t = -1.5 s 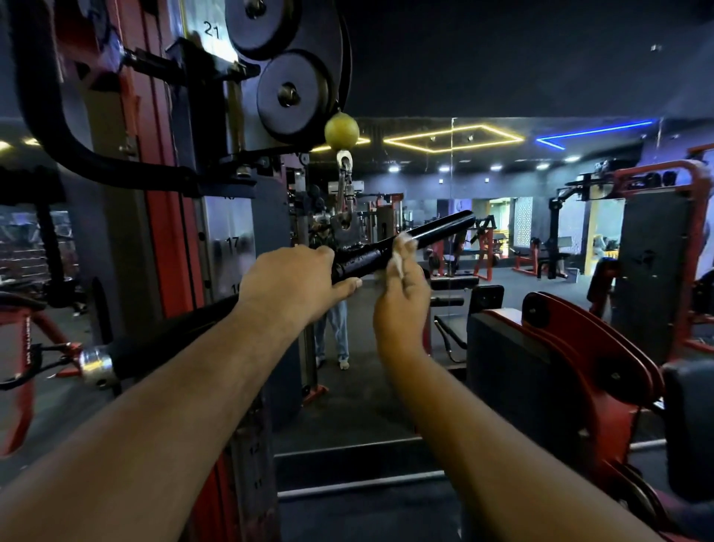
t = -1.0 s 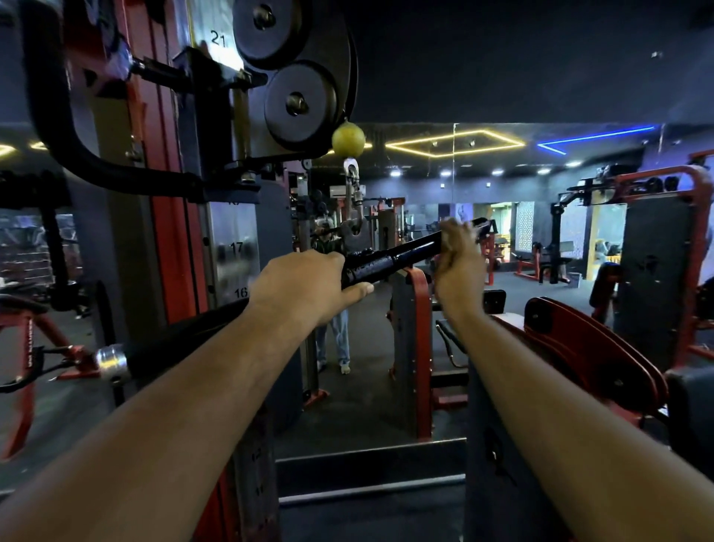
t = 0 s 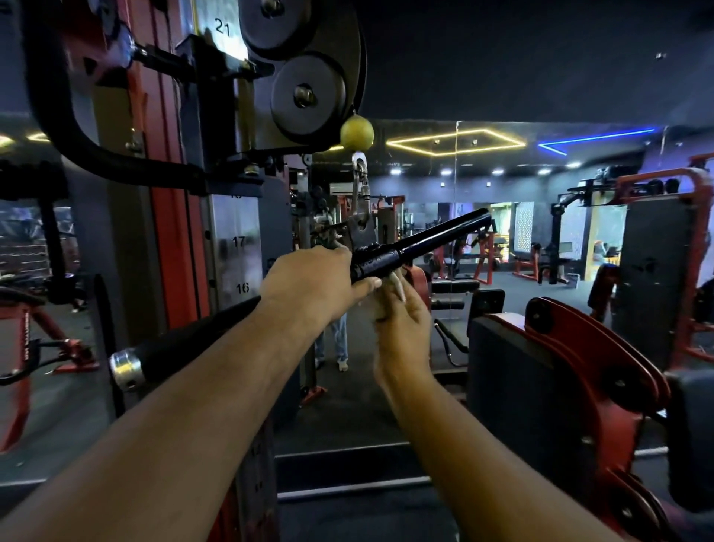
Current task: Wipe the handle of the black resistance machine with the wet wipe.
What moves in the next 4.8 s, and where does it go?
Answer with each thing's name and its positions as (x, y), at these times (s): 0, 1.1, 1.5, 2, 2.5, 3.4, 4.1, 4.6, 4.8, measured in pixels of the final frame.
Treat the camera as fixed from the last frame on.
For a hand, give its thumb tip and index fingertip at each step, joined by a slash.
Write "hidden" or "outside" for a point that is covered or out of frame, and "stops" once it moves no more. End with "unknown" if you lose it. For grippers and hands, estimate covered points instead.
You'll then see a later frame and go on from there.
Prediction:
white wet wipe: (395, 285) (236, 289) (242, 306) (220, 334) (218, 375) (325, 280) (316, 297) (324, 297) (284, 314)
black straight cable bar: (369, 263) (331, 275) (341, 274) (349, 273) (356, 274) (319, 275) (323, 275) (315, 277) (320, 283)
left hand: (377, 277)/(337, 265) (197, 354)/(170, 308) (198, 379)/(171, 344) (213, 396)/(184, 361) (204, 447)/(207, 362) (181, 457)/(172, 372) (177, 460)/(177, 369) (166, 462)/(169, 369) (174, 457)/(175, 373)
right hand: (392, 292)/(389, 273) (228, 320)/(205, 291) (254, 352)/(220, 314) (254, 387)/(209, 342) (258, 439)/(206, 396) (328, 310)/(309, 269) (310, 326)/(316, 276) (314, 338)/(318, 287) (272, 349)/(264, 303)

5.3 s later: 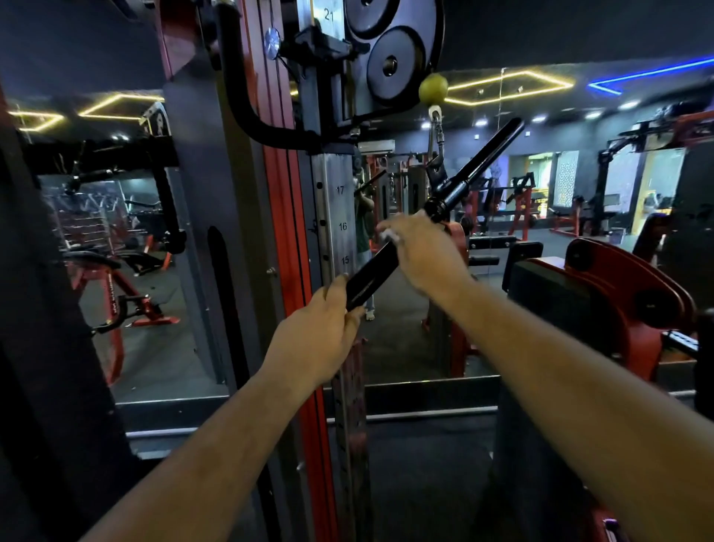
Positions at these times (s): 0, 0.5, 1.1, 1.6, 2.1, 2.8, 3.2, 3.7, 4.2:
white wet wipe: (389, 235) (442, 228) (407, 281) (358, 316) (375, 290) (380, 276) (411, 250) (440, 245) (427, 268)
left hand: (358, 303)/(344, 267) (363, 305)/(354, 276) (346, 294)/(340, 276) (356, 273)/(360, 283) (361, 273)/(384, 291) (370, 286)/(382, 294) (380, 292)/(378, 307) (376, 289)/(376, 302) (368, 288)/(363, 295)
right hand: (404, 241)/(382, 223) (436, 239)/(443, 217) (414, 298)/(414, 271) (363, 354)/(345, 320) (364, 332)/(345, 305) (397, 300)/(378, 273) (408, 276)/(407, 246) (438, 248)/(436, 233) (434, 273)/(426, 265)

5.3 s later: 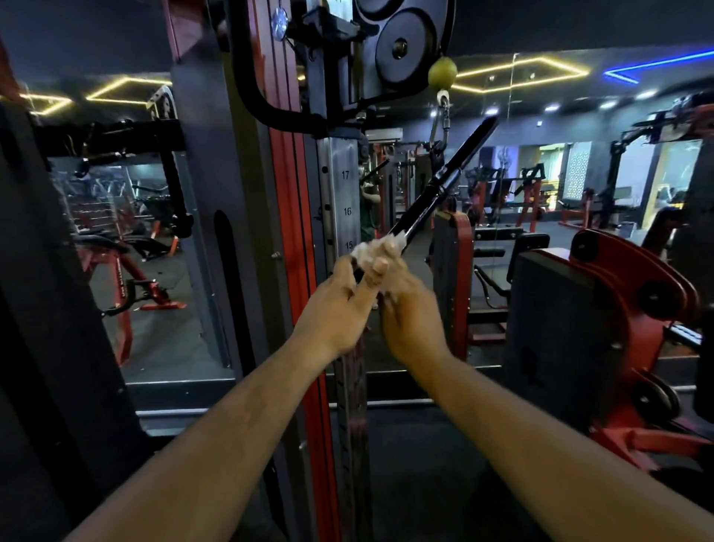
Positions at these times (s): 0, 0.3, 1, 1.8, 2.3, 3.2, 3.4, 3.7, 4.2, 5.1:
white wet wipe: (379, 253) (419, 220) (383, 240) (364, 262) (377, 251) (411, 258) (426, 236) (402, 272) (373, 250) (427, 251)
black straight cable bar: (443, 181) (448, 181) (454, 181) (450, 179) (449, 178) (446, 180) (440, 179) (438, 180) (423, 181) (465, 177)
left hand: (385, 261)/(372, 254) (377, 258)/(375, 265) (357, 235)/(383, 257) (379, 282)/(360, 267) (375, 283)/(357, 284) (375, 284)/(353, 286) (375, 285)/(353, 285) (363, 274)/(343, 272) (368, 263)/(347, 276) (391, 249)/(350, 284)
right hand: (377, 283)/(361, 259) (425, 246)/(419, 211) (366, 276)/(351, 249) (363, 259)/(341, 259) (394, 280)/(365, 257) (422, 258)/(414, 249) (421, 239)/(422, 221) (420, 280)/(407, 261) (372, 300)/(359, 275) (444, 266)/(432, 245)

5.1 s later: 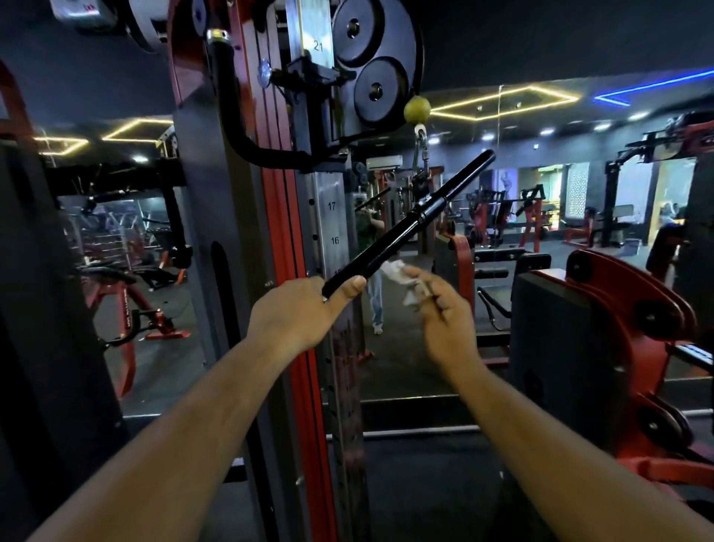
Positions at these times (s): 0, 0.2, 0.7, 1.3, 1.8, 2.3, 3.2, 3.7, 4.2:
white wet wipe: (403, 279) (451, 246) (482, 216) (506, 193) (438, 214) (421, 201) (234, 68) (236, 122) (232, 97)
black straight cable bar: (426, 210) (449, 208) (447, 206) (458, 203) (443, 209) (449, 201) (314, 190) stops
left hand: (362, 279)/(327, 314) (369, 281)/(313, 282) (412, 238)/(397, 190) (402, 230)/(395, 215) (385, 226)/(380, 215) (388, 222)/(357, 196) (185, 70)/(189, 37) (195, 72)/(207, 24) (199, 68)/(207, 23)
right hand: (420, 293)/(407, 273) (465, 260)/(454, 239) (497, 222)/(493, 203) (504, 204)/(501, 189) (464, 237)/(446, 213) (439, 200)/(430, 183) (244, 70)/(229, 45) (268, 152)/(228, 130) (243, 142)/(215, 131)

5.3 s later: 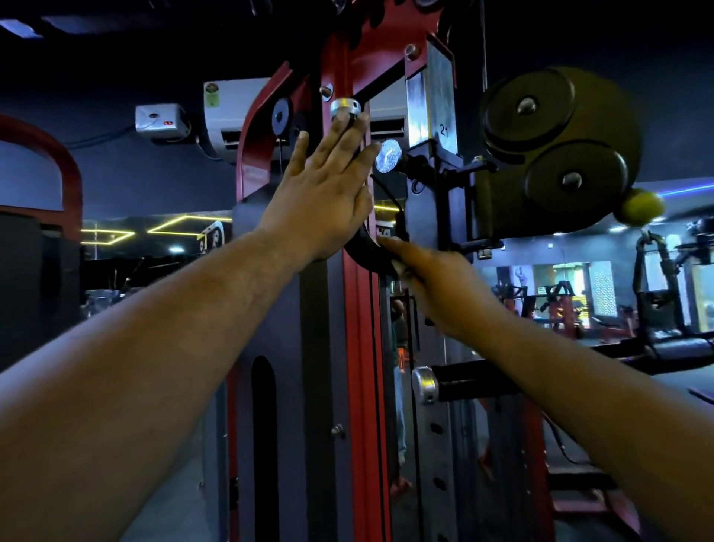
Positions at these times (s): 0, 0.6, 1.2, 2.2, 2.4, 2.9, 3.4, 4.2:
white wet wipe: (398, 266) (429, 268) (394, 262) (351, 169) (350, 211) (362, 237) (395, 245) (335, 140)
left hand: (368, 184)/(371, 136) (367, 185)/(372, 137) (367, 185)/(371, 135) (332, 138)/(337, 84) (332, 142)/(335, 85) (344, 176)/(356, 128) (353, 201)/(355, 147) (318, 223)/(306, 166)
right hand: (401, 265)/(382, 233) (432, 261)/(422, 234) (393, 264)/(392, 230) (366, 231)/(331, 206) (376, 254)/(346, 234) (395, 287)/(355, 265) (415, 270)/(397, 235) (349, 186)/(315, 168)

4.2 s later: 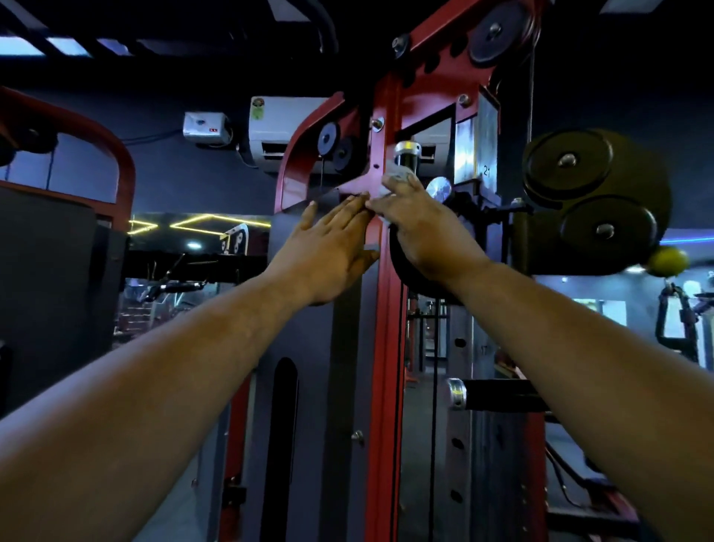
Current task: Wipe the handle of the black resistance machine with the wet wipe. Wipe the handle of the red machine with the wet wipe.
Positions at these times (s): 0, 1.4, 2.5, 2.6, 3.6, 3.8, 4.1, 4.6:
white wet wipe: (399, 178) outside hidden hidden hidden hidden hidden hidden
left hand: (377, 248)/(370, 197) outside unknown
right hand: (406, 218)/(377, 199) outside unknown

